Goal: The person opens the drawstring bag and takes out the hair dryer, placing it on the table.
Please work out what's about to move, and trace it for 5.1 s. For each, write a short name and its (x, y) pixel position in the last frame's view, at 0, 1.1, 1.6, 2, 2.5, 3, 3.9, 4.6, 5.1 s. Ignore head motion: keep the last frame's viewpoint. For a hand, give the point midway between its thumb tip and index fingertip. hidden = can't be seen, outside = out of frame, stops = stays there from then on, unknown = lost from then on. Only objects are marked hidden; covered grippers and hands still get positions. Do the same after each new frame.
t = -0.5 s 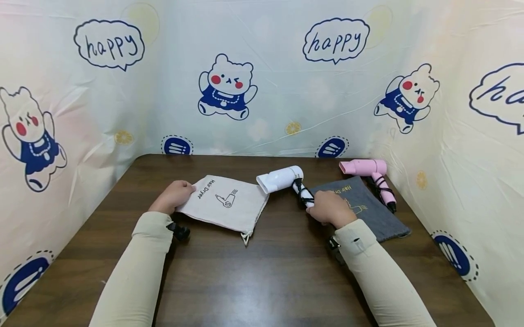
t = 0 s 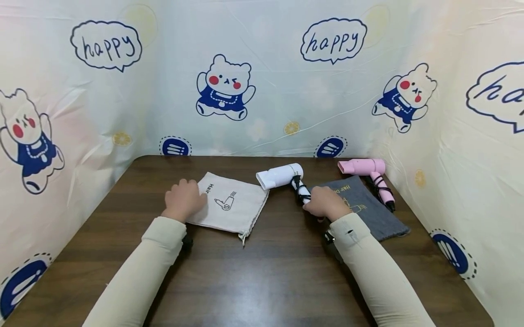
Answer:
beige drawstring bag: (227, 204) (230, 207) (238, 209) (240, 208) (242, 209) (245, 209) (259, 210) (263, 210) (265, 208)
white hair dryer: (288, 176) (290, 167) (289, 164) stops
left hand: (191, 193) (220, 215) (226, 216) (227, 217) (229, 222) (233, 222) (246, 219) (251, 216) (252, 213)
right hand: (302, 209) (296, 194) (293, 189) (282, 182) (243, 210) (247, 212) (262, 216) (267, 220) (269, 219)

